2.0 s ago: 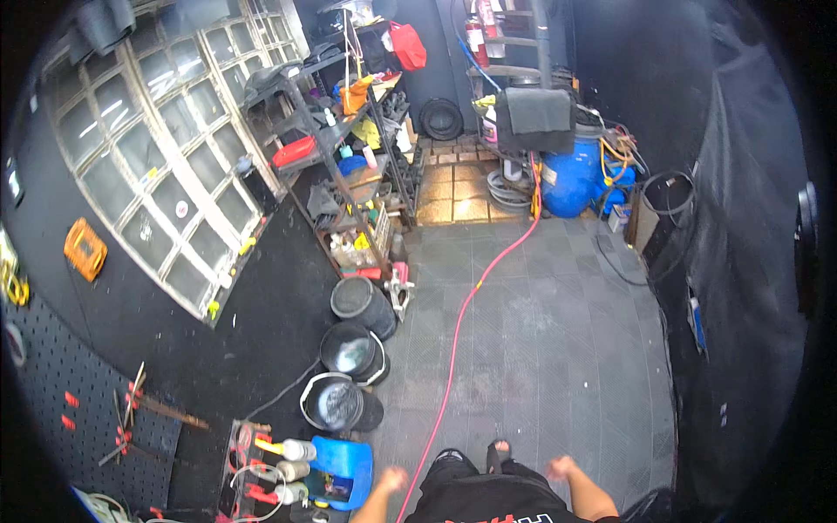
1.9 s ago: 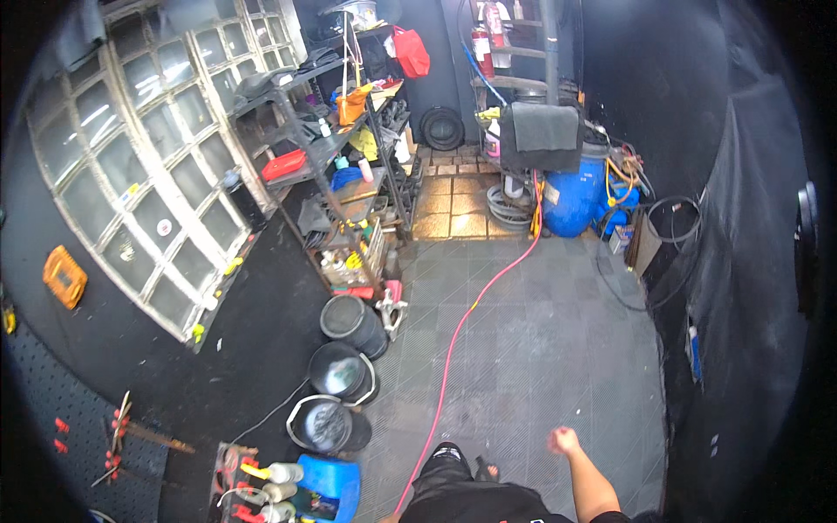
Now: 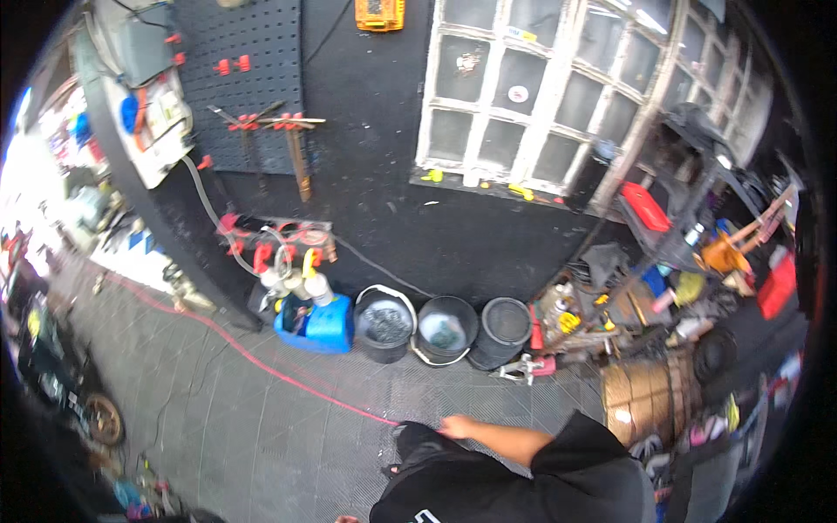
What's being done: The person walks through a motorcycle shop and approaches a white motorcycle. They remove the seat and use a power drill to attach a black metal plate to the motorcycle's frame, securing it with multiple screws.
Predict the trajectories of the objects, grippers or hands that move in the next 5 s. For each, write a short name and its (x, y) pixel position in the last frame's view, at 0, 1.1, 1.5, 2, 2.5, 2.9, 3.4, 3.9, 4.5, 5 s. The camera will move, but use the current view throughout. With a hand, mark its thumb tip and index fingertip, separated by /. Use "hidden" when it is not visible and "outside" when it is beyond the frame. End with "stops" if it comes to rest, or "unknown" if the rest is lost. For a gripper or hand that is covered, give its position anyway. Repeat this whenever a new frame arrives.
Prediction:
left hand: (355, 514)/(360, 514) (141, 379)/(144, 382) (101, 330)/(102, 329) (98, 317)/(100, 321) (74, 282)/(76, 283) (79, 282)/(81, 284) (55, 265)/(56, 264) (64, 260)/(64, 260) (52, 257)/(52, 256) (55, 255)/(56, 256)
right hand: (439, 431)/(447, 428) (176, 303)/(179, 306) (158, 285)/(160, 286) (108, 256)/(110, 258) (112, 251)/(114, 252) (77, 234)/(78, 236) (86, 236)/(86, 237) (64, 235)/(65, 236) stops

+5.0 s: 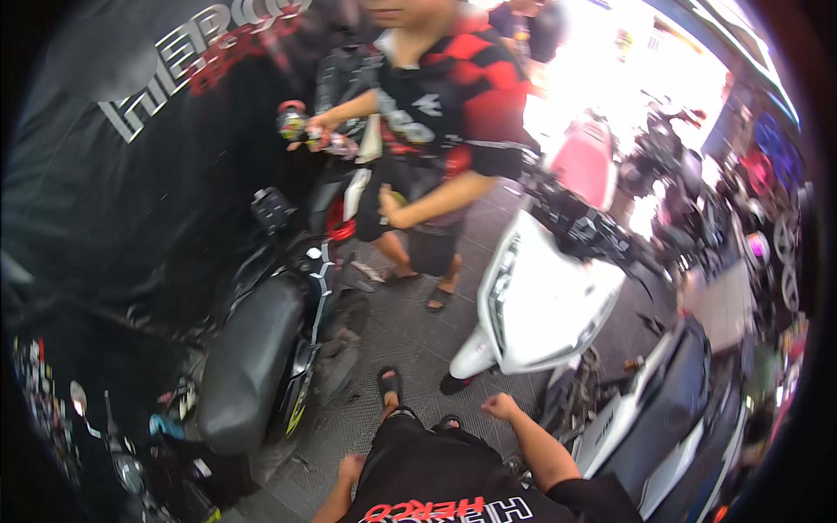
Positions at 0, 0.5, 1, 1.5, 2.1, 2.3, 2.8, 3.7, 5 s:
left hand: (362, 458)/(362, 459) (347, 315)/(355, 312) (368, 334)/(373, 336) (379, 298)/(375, 301) (373, 261)/(371, 265) (386, 235)/(384, 238) (427, 235)/(425, 236) (437, 244)/(432, 244) (465, 434)/(467, 427)
right hand: (480, 408)/(484, 407) (467, 390)/(470, 395) (440, 341)/(440, 347) (425, 270)/(429, 274) (430, 214)/(432, 222) (427, 249)/(423, 264) (416, 267)/(411, 284) (416, 274)/(421, 274) (368, 453)/(366, 447)

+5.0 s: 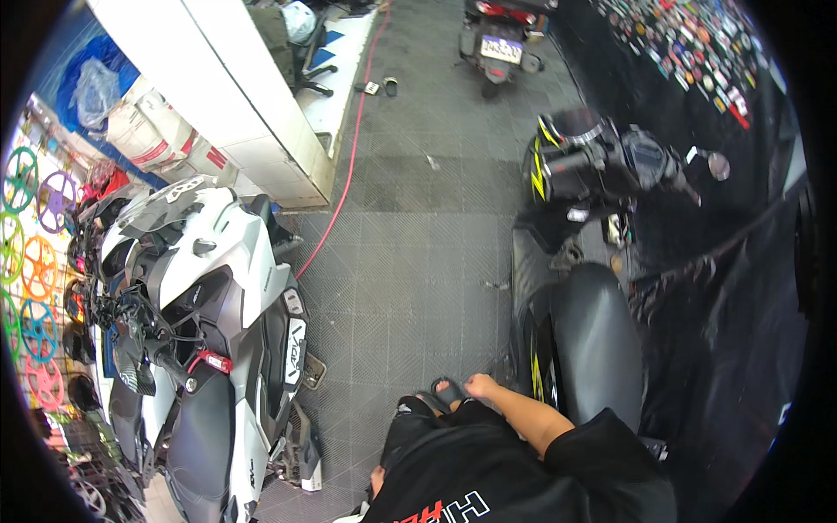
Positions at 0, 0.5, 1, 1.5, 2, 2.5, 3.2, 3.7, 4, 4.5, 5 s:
left hand: (383, 461)/(385, 465) (356, 390)/(364, 395) (307, 269)/(315, 271) (336, 202)/(337, 210) (425, 339)/(430, 343) (407, 400)/(407, 397) outside (326, 489)/(329, 482) (378, 485)/(379, 478) (461, 468)/(463, 459) outside
right hand: (462, 386)/(467, 384) (389, 285)/(400, 286) (424, 206)/(432, 209) (409, 111)/(411, 112) (355, 219)/(362, 215) (327, 479)/(321, 481) (206, 510)/(188, 503) (206, 510)/(188, 504) outside unknown

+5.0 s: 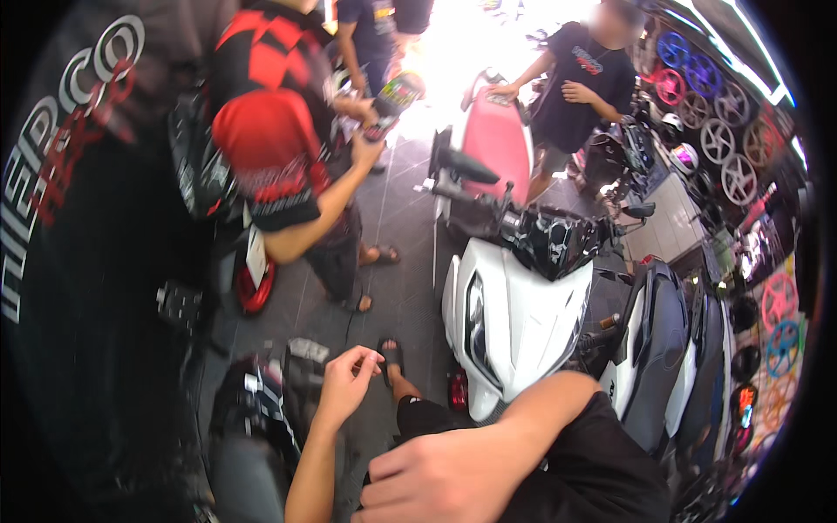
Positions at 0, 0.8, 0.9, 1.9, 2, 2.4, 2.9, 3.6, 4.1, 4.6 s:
left hand: (374, 354)/(380, 360) (322, 200)/(327, 205) (320, 198)/(325, 202) (278, 144)/(288, 152) (278, 150)/(286, 158) (303, 141)/(307, 149) (372, 149)/(371, 155) (393, 103)/(394, 109) (440, 81)/(440, 85) (472, 88)/(471, 89)
right hand: outside (344, 284)/(345, 286) (342, 279)/(343, 282) (375, 228)/(379, 234) (378, 241)/(384, 244) (397, 198)/(397, 200) (504, 110)/(519, 111) (501, 115)/(518, 119) (509, 135)/(516, 143) (487, 69)/(485, 74)

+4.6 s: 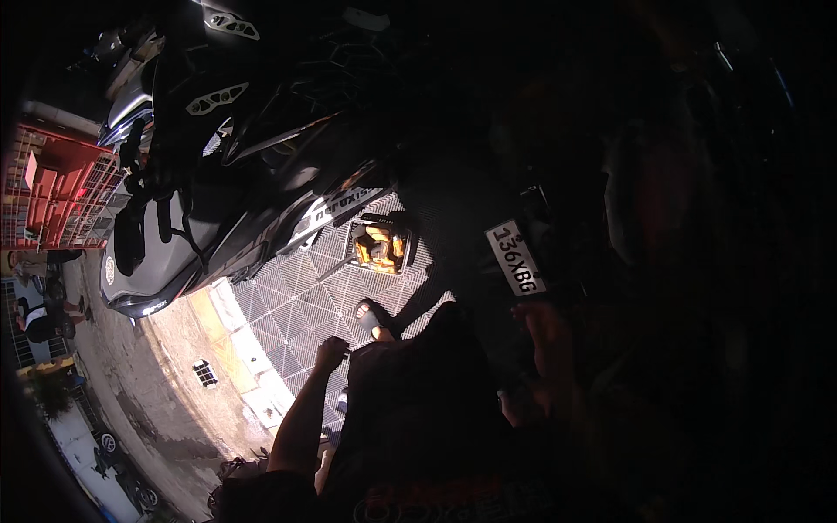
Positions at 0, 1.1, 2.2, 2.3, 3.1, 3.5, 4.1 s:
yellow and black cordless drill: (378, 247) (371, 253) (440, 366) (446, 373) (589, 371) (612, 333) (681, 310)
left hand: (346, 346)/(346, 346) (381, 249)/(381, 238) (445, 379)/(457, 360) (455, 388)/(468, 371) (672, 234)/(673, 213) (637, 176)/(602, 167) (701, 260)/(694, 240)
right hand: (537, 312)/(521, 310) (332, 381)/(336, 383) (464, 358)/(459, 354) (471, 361)/(465, 357) (575, 377)/(579, 378) (603, 333)/(601, 339) (673, 320)/(670, 315)

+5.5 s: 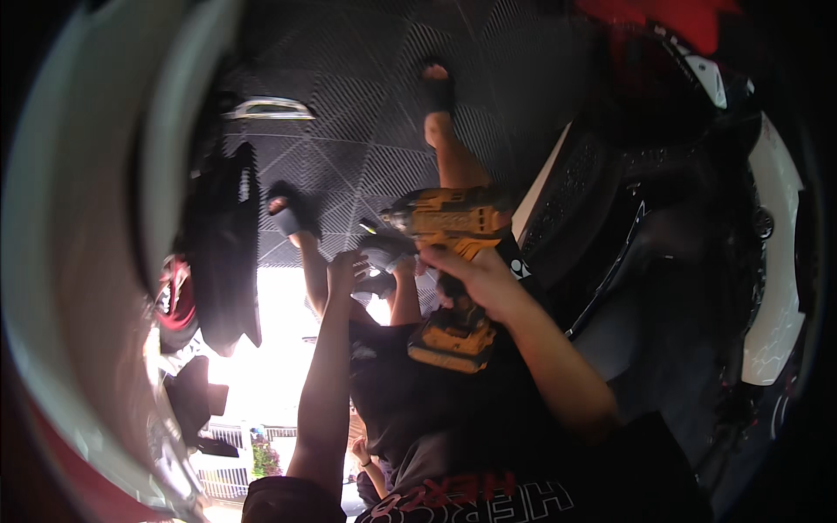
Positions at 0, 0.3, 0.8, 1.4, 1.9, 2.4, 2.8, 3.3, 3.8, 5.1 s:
yellow and black cordless drill: (454, 242) (471, 228) (507, 211) (498, 221) (494, 212) (445, 210) (304, 467) outside outside outside
small metal driver bit: (369, 228) (369, 228) (368, 236) (379, 191) hidden hidden hidden hidden hidden hidden
left hand: (350, 255)/(357, 255) (374, 237)/(380, 237) (378, 239)/(371, 233) (384, 196)/(366, 190) (389, 192)/(384, 190) (413, 264)/(419, 261) (357, 470)/(335, 423) outside/(149, 517) outside outside/(250, 514)
right hand: (424, 253)/(421, 260) (446, 237)/(437, 243) (481, 228)/(476, 222) (469, 233)/(467, 230) (468, 230)/(466, 220) (433, 236)/(427, 239) (296, 519)/(254, 485) unknown

